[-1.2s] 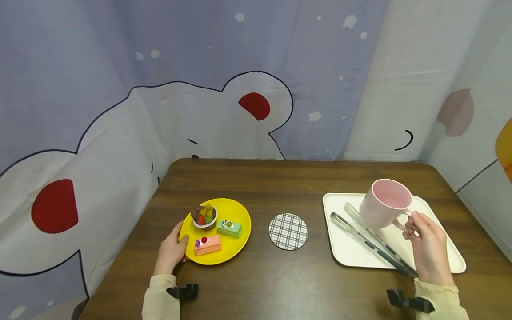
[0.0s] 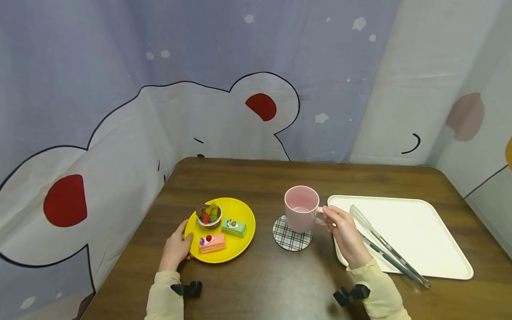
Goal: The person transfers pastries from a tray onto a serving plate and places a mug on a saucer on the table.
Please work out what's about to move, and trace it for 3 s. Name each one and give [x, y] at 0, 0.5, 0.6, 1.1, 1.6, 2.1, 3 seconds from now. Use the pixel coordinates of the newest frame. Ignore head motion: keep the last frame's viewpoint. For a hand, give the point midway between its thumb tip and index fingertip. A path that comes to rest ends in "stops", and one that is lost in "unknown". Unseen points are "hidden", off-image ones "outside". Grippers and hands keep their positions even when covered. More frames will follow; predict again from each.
pink mug: [302, 209] [293, 217] stops
right hand: [320, 211] [312, 219] [311, 221] [311, 224] stops

